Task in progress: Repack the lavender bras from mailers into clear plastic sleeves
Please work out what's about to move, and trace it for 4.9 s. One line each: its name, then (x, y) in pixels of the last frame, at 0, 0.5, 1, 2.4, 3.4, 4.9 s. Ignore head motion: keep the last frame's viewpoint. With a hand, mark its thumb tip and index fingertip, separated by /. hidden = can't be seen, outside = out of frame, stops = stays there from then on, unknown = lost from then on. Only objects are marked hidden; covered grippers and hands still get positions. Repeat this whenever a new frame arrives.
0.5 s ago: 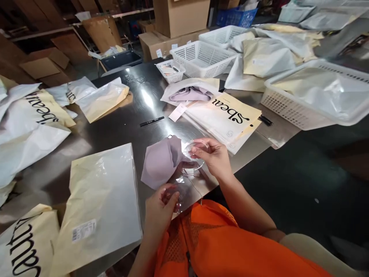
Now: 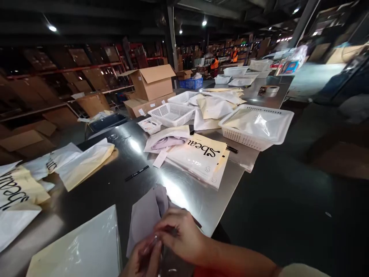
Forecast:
lavender bra: (148, 215) (148, 215) (148, 215) (163, 204) (219, 177) (144, 188)
clear plastic bra cup insert: (161, 252) (150, 267) (155, 251) (186, 231) outside (168, 163)
right hand: (159, 236)/(151, 234) (158, 242)/(142, 237) (153, 225)/(152, 219) outside/(153, 217) outside (124, 159)/(147, 156)

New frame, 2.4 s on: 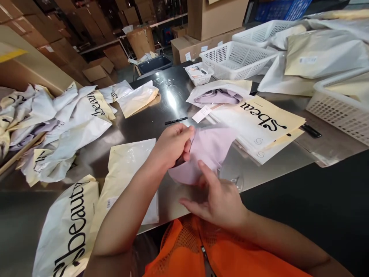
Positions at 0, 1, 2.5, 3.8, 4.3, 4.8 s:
lavender bra: (205, 152) (358, 147) (187, 133) (167, 166) (154, 117) (134, 48)
clear plastic bra cup insert: (234, 183) outside (231, 110) (207, 160) (247, 113) hidden
right hand: (185, 195)/(201, 157) (285, 266)/(319, 272) (182, 91)/(204, 97) (159, 133)/(195, 115) unknown

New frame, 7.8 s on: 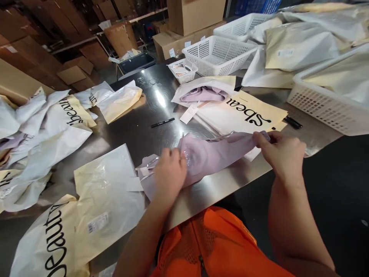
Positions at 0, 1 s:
lavender bra: (199, 158) (174, 171)
left hand: (179, 153)/(176, 158) (168, 220)/(171, 213)
right hand: (256, 134)/(259, 145) (171, 175)/(171, 163)

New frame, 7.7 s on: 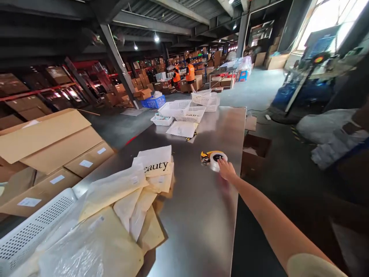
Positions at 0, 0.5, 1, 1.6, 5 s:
yellow tape dispenser: (214, 160) (207, 177) hidden hidden hidden
right hand: (217, 171)/(217, 165) (211, 168)/(206, 178) unknown

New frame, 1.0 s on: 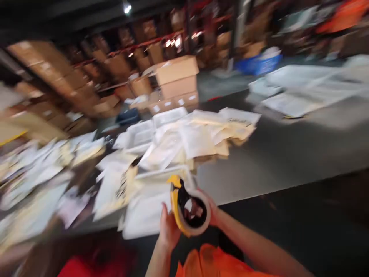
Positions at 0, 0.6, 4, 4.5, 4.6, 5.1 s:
yellow tape dispenser: (189, 208) outside (21, 215) outside outside outside
left hand: (166, 203)/(184, 212) outside (18, 217)/(8, 220) outside unknown
right hand: (196, 188)/(197, 210) outside unknown

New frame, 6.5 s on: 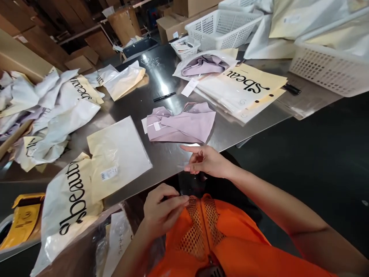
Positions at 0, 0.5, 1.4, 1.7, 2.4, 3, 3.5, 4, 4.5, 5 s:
flat cream plastic sleeve with barcode label: (118, 156) (118, 156) (118, 156) (118, 156) (118, 156) (134, 158) (138, 156) stops
strip of clear tape: (184, 177) (173, 171) (159, 174) (157, 180) (153, 184) hidden hidden hidden hidden hidden
left hand: (182, 199)/(188, 197) (176, 176)/(178, 175) (151, 176)/(158, 180) (150, 180)/(154, 185) (149, 183)/(153, 184) (151, 184)/(141, 172) (143, 182)/(130, 171) stops
right hand: (184, 171)/(178, 158) (183, 169)/(173, 166) (177, 177)/(167, 164) (170, 185)/(156, 179) (168, 190)/(151, 188) (118, 173)/(110, 154) (112, 137)/(114, 149) (108, 149)/(97, 128) (109, 112)/(103, 124) (103, 130)/(95, 143)

